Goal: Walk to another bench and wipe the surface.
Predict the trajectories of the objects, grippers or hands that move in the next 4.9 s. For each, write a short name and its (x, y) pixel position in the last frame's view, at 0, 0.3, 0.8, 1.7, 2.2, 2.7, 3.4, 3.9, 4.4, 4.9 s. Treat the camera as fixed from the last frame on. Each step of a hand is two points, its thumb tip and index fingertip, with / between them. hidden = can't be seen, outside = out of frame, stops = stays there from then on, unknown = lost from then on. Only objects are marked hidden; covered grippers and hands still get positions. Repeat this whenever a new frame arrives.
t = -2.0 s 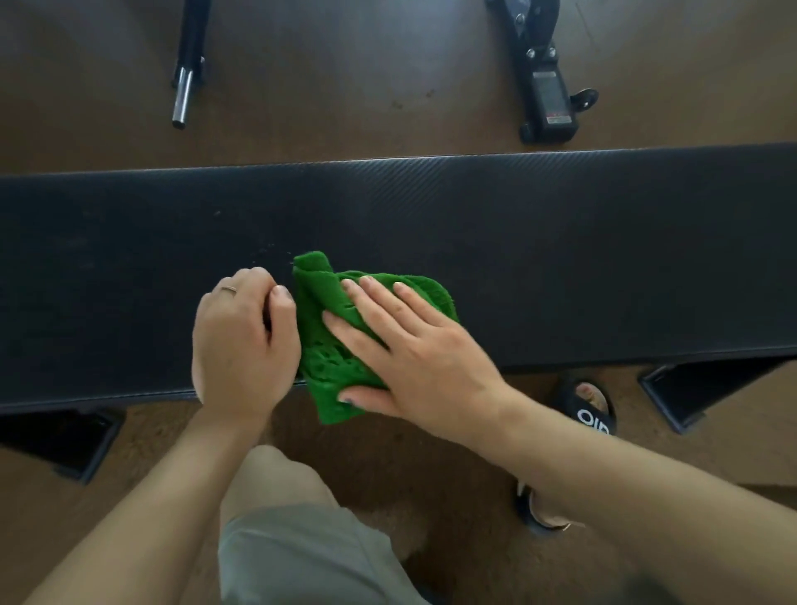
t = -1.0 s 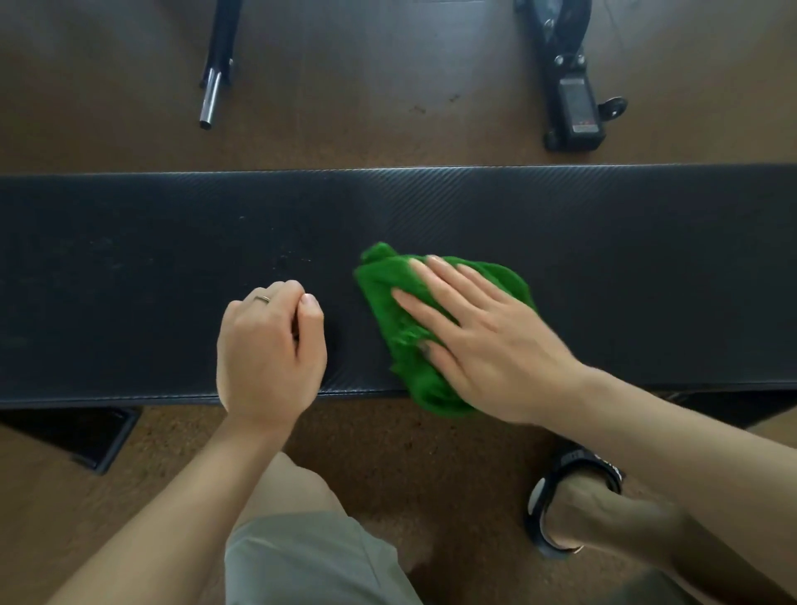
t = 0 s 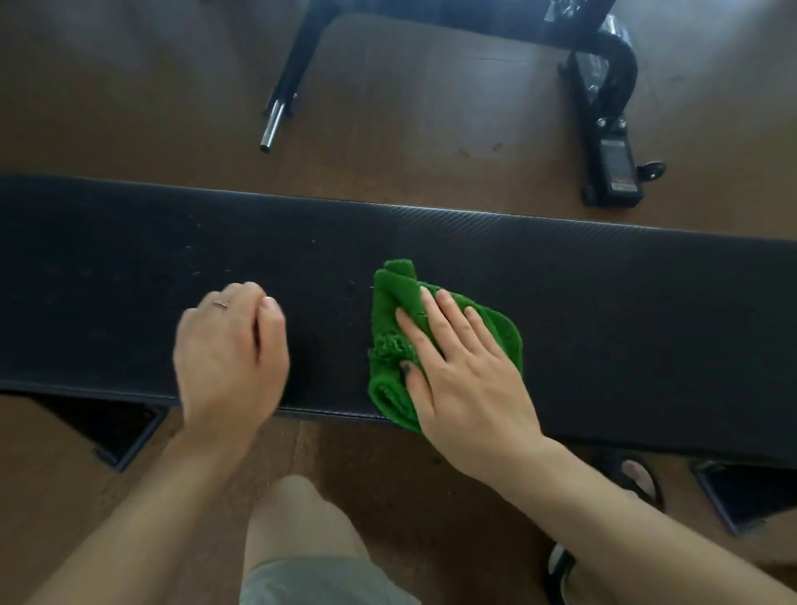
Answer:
green cleaning cloth: (426, 342) (381, 240) (345, 315) (315, 238) (291, 240) (377, 259) (360, 225) (359, 225) (287, 221) (289, 219)
left hand: (257, 295)/(263, 335) (233, 294)/(240, 331) (241, 298)/(241, 331) (234, 300)/(236, 329) (232, 302)/(234, 329) (234, 297)/(240, 327) (226, 303)/(236, 334) (227, 305)/(238, 334) (228, 302)/(236, 330) (122, 334)/(133, 321)
right hand: (406, 361)/(402, 308) (365, 237)/(367, 201) (327, 310)/(322, 266) (299, 241)/(296, 206) (276, 239)/(268, 204) (365, 260)/(358, 221) (347, 213)/(357, 195) (356, 202)/(366, 198) (282, 235)/(284, 203) (279, 217)/(273, 186)

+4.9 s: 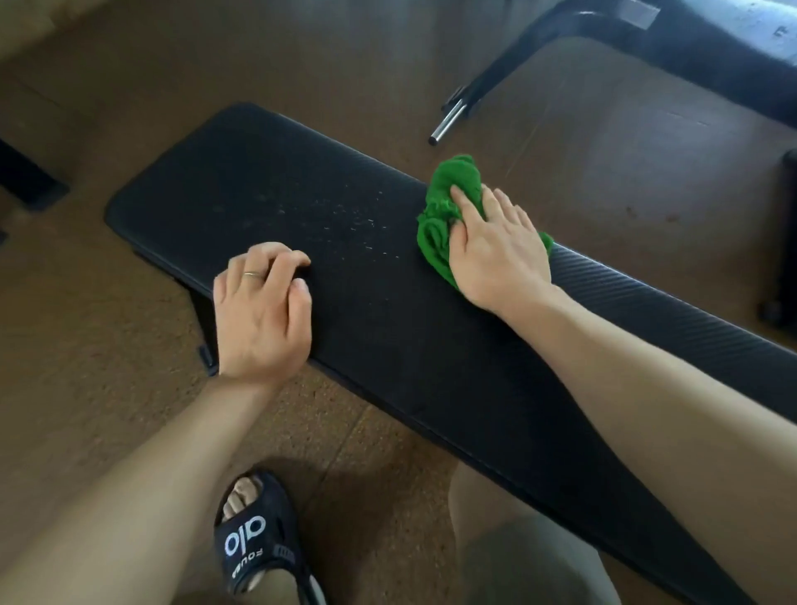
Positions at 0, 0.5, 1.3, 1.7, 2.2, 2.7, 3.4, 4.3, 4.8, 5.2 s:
green cleaning cloth: (463, 225) (392, 364) (413, 374) (440, 390) (359, 268) (349, 206) (364, 194) (370, 287) (350, 196) (323, 274)
left hand: (293, 277)/(301, 267) (291, 278)/(300, 266) (288, 278)/(299, 269) (285, 276)/(296, 267) (286, 280)/(296, 272) (288, 279)/(298, 272) (287, 281)/(299, 273) (288, 285)/(298, 276) (293, 285)/(303, 278) (167, 164)/(184, 154)
right hand: (459, 220)/(461, 187) (396, 421)/(377, 355) (402, 410)/(392, 344) (434, 438)/(423, 367) (346, 283)/(353, 235) (336, 196)/(342, 160) (355, 184)/(364, 152) (359, 298)/(369, 255) (337, 195)/(356, 164) (300, 274)/(336, 241)

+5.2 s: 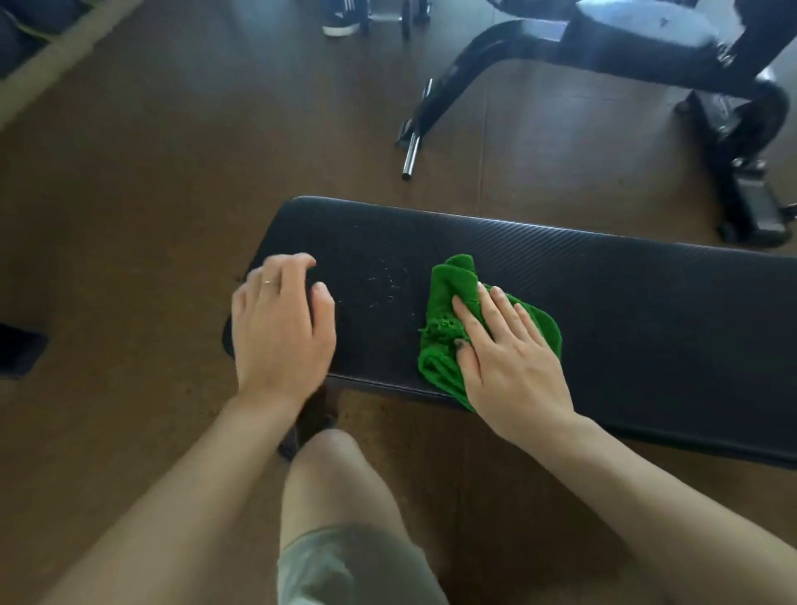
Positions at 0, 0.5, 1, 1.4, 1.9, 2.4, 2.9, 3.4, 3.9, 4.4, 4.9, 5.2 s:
green cleaning cloth: (471, 331) (435, 290) (370, 292) (367, 228) (336, 254) (469, 235) (316, 217) (381, 220) (449, 228) (306, 212) (312, 314) (271, 281)
left hand: (312, 282)/(310, 268) (302, 281)/(289, 256) (297, 282)/(289, 255) (295, 285)/(289, 257) (290, 282)/(286, 259) (291, 281)/(283, 257) (294, 286)/(284, 256) (297, 288)/(285, 259) (296, 289)/(286, 259) (270, 285)/(277, 267) (226, 313)/(247, 295) (227, 312)/(248, 295)
right hand: (461, 338)/(460, 297) (411, 295)/(425, 251) (346, 310)/(362, 264) (354, 226)/(363, 195) (324, 258)/(322, 231) (473, 223)/(479, 216) (312, 198)/(328, 200) (381, 196)/(399, 212) (462, 204)/(470, 226) (296, 211)/(310, 194) (302, 324)/(290, 288) (259, 292)/(259, 258)

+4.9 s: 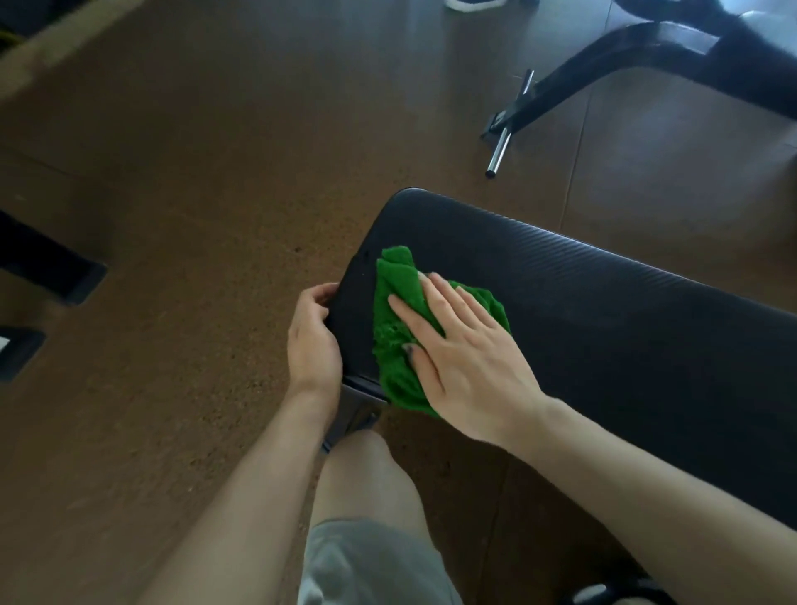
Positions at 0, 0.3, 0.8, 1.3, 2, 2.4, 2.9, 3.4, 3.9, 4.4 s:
green cleaning cloth: (421, 329) (379, 279) (460, 380) (484, 391) (482, 392) (417, 293) (448, 331) (554, 268) (382, 261) (489, 223)
right hand: (412, 340)/(399, 292) (367, 292)/(368, 250) (455, 413)/(439, 353) (483, 427)/(468, 369) (481, 426)/(464, 363) (415, 297)/(402, 256) (430, 341)/(446, 291) (546, 268)/(565, 241) (382, 255)/(371, 221) (493, 214)/(500, 221)

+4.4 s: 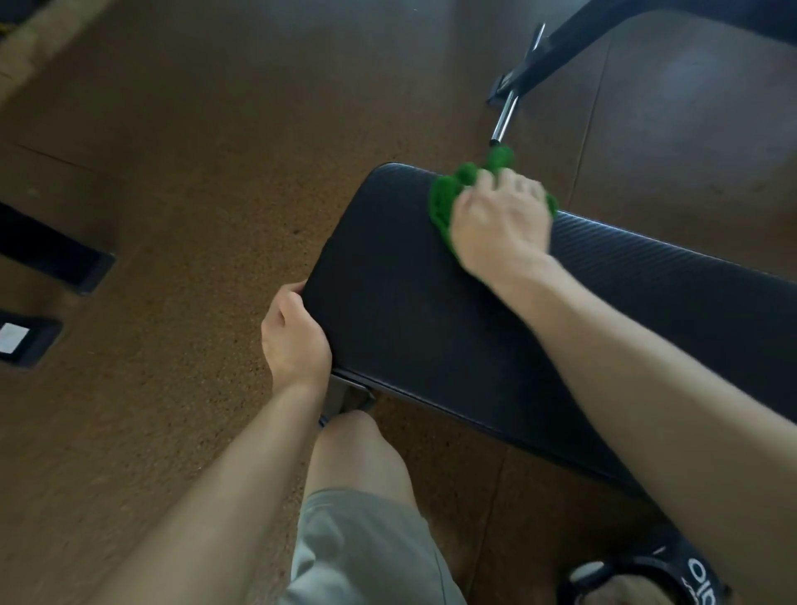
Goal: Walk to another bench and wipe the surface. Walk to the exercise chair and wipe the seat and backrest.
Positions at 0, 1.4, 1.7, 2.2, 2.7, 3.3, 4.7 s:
green cleaning cloth: (471, 200) (311, 305) (303, 309) (379, 184) (598, 237) (398, 335) hidden
left hand: (286, 298)/(321, 284) (261, 342)/(307, 321) (246, 312)/(276, 296) (290, 298)/(283, 280) (294, 306)/(298, 286) (282, 305)/(301, 289) unknown
right hand: (472, 190)/(485, 197) (306, 350)/(282, 319) (269, 276)/(308, 286) (374, 168)/(390, 166) (614, 224)/(626, 247) (413, 358)/(403, 320) unknown

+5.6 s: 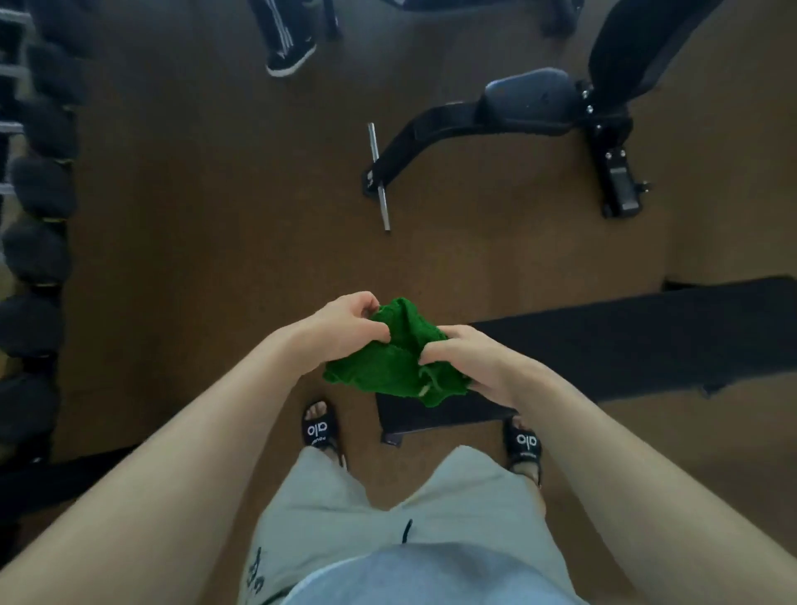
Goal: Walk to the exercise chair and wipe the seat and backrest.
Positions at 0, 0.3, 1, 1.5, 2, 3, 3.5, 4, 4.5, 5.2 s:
green cleaning cloth: (396, 355) (333, 343) (344, 207) (388, 82) (528, 36) (524, 97) (528, 97) (542, 86) stops
left hand: (390, 332)/(388, 325) (321, 317)/(332, 304) (328, 206)/(374, 170) (391, 80)/(386, 68) (519, 38)/(520, 29) (524, 100)/(521, 95) (534, 105)/(540, 96) (546, 99)/(555, 85) stops
right hand: (420, 362)/(407, 356) (372, 354)/(360, 354) (345, 212)/(343, 193) (406, 90)/(395, 70) (542, 46)/(540, 35) (554, 116)/(561, 100) (566, 99)/(581, 104) (565, 97)/(580, 102) (557, 100)/(578, 104) (566, 100)/(581, 99)

